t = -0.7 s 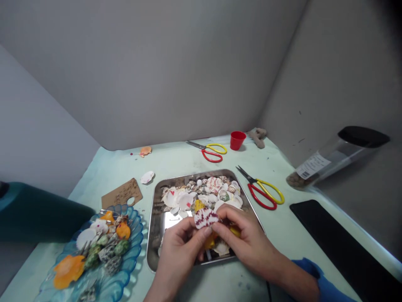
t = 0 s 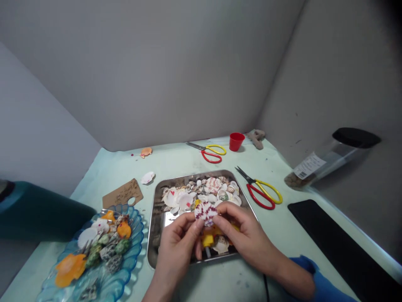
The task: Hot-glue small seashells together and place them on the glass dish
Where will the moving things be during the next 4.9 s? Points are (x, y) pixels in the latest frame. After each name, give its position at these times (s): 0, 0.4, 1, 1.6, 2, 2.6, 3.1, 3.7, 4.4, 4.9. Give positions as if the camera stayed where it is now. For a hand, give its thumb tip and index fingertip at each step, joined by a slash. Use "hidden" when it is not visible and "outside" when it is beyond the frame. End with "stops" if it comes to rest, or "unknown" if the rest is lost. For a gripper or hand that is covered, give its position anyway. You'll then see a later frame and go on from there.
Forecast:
purple-and-white scallop shell piece: (206, 214) (205, 215) (202, 215) (207, 225) (209, 229) (208, 233) (209, 228) (210, 226) (208, 230) (210, 217)
left hand: (205, 219)/(206, 222) (210, 222)/(208, 232) (203, 221)/(203, 216) (204, 220)/(202, 219) (206, 222)/(206, 223) (206, 223)/(205, 226) (205, 222)/(205, 219) (210, 223)/(206, 218) (207, 221)/(202, 218) (211, 227)/(205, 210)
right hand: (215, 218)/(215, 224) (215, 219)/(217, 226) (218, 225)/(207, 214) (214, 220)/(212, 223) (215, 220)/(214, 228) (214, 224)/(215, 234) (215, 219)/(216, 230) (217, 218)/(218, 228) (206, 247)/(206, 227) (210, 228)/(208, 214)

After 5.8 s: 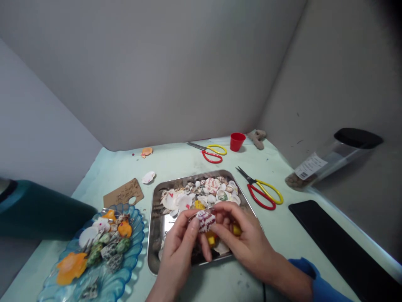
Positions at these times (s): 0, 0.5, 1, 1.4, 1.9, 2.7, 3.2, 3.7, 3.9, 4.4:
left hand: (199, 218)/(206, 216) (210, 225)/(210, 225) (211, 229)/(213, 231) (208, 222)/(208, 221) (212, 223)/(207, 226) (212, 225)/(209, 224) (211, 225)/(209, 227) (210, 224)/(207, 221) (209, 224)/(207, 219) (207, 225)/(205, 224)
right hand: (214, 224)/(213, 212) (216, 222)/(218, 225) (218, 225)/(217, 230) (215, 222)/(217, 225) (215, 220)/(217, 224) (215, 221)/(216, 223) (214, 223)/(215, 228) (215, 223)/(216, 229) (216, 223)/(215, 226) (215, 224)/(212, 215)

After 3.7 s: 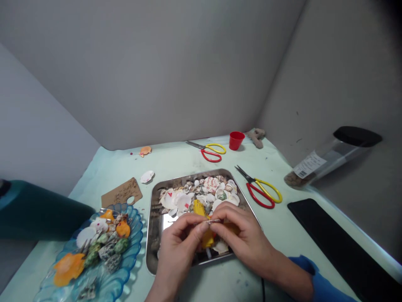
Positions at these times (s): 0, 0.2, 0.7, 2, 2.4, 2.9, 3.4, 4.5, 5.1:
purple-and-white scallop shell piece: (211, 221) (208, 221) (208, 216) (209, 218) (208, 218) (212, 211) (206, 213) (208, 212) (81, 243)
left hand: (209, 224)/(206, 220) (208, 224)/(206, 219) (205, 225)/(204, 224) (208, 224)/(206, 228) (207, 223)/(205, 226) (206, 227)/(206, 213) (196, 215)/(197, 215) (201, 219)/(196, 228) (66, 260)/(71, 265)
right hand: (214, 223)/(215, 228) (214, 222)/(214, 226) (214, 223)/(210, 215) (213, 224)/(217, 231) (213, 224)/(216, 231) (219, 213)/(229, 227) (218, 217)/(214, 207) (217, 214)/(216, 213) (216, 220)/(215, 215)

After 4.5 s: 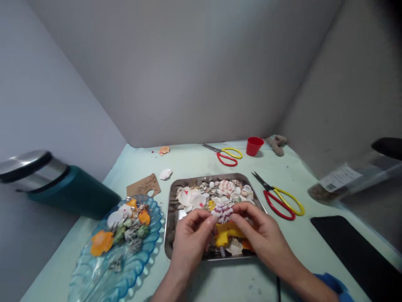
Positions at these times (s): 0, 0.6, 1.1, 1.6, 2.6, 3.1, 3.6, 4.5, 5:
purple-and-white scallop shell piece: (223, 212) (114, 222) (115, 220) (122, 228) (126, 225) stops
yellow hot glue gun: (227, 232) (227, 232) (224, 231) (222, 230) (256, 200) (273, 199) (281, 199) stops
pile of small assorted seashells: (214, 198) (214, 198) (214, 198) (214, 198) (214, 198) (217, 220) hidden hidden (195, 215)
left hand: (218, 217)/(212, 225) (105, 233)/(106, 239) (106, 226)/(109, 235) (110, 229)/(112, 233) (203, 209)/(204, 206) (226, 211)/(231, 204) unknown
right hand: (233, 215)/(232, 214) (232, 220)/(230, 216) (230, 224)/(229, 219) (229, 225)/(228, 222) (248, 216)/(242, 201) (257, 209)/(254, 205) (264, 209)/(261, 197) stops

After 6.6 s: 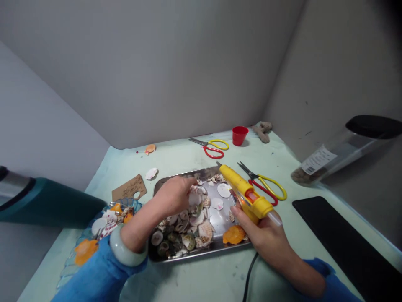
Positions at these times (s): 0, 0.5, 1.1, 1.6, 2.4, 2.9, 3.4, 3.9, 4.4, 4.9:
yellow hot glue gun: (246, 195) (247, 195) (246, 195) (246, 195) (246, 195) (230, 203) (231, 210) (227, 223) stops
pile of small assorted seashells: hidden (193, 215) (195, 215) (198, 209) (197, 206) (192, 203) (192, 222) (185, 212) (185, 221) (190, 218)
right hand: (232, 207)/(234, 201) (233, 207)/(235, 205) (233, 208)/(234, 202) (233, 208)/(234, 202) (232, 211)/(234, 206) (235, 212)/(234, 195) (239, 221)/(238, 209) (197, 237)/(198, 233) (181, 214)/(183, 216) (172, 201)/(169, 198)

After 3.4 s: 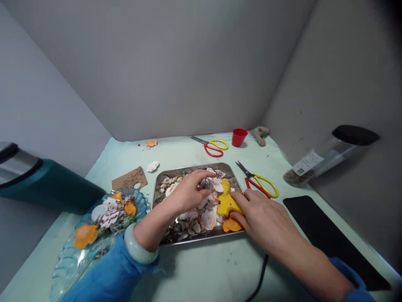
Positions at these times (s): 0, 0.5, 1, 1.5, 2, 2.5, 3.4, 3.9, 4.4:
yellow hot glue gun: (229, 202) (223, 212) stops
pile of small assorted seashells: (193, 210) (188, 200) (186, 209) (190, 209) (189, 207) (190, 206) (193, 206) (193, 206) (194, 211)
left hand: (205, 191)/(214, 178) (164, 215)/(170, 216) (165, 210)/(170, 215) (164, 204)/(169, 207) (166, 205)/(170, 206) (162, 204)/(163, 192) (167, 206)/(171, 204) (170, 206)/(174, 204) (169, 206)/(173, 210)
right hand: (236, 212)/(235, 201) (198, 223)/(199, 219) (182, 203)/(184, 206) (173, 191)/(170, 189) (190, 184)/(190, 180) (175, 189)/(170, 187) (207, 206)/(205, 202) unknown

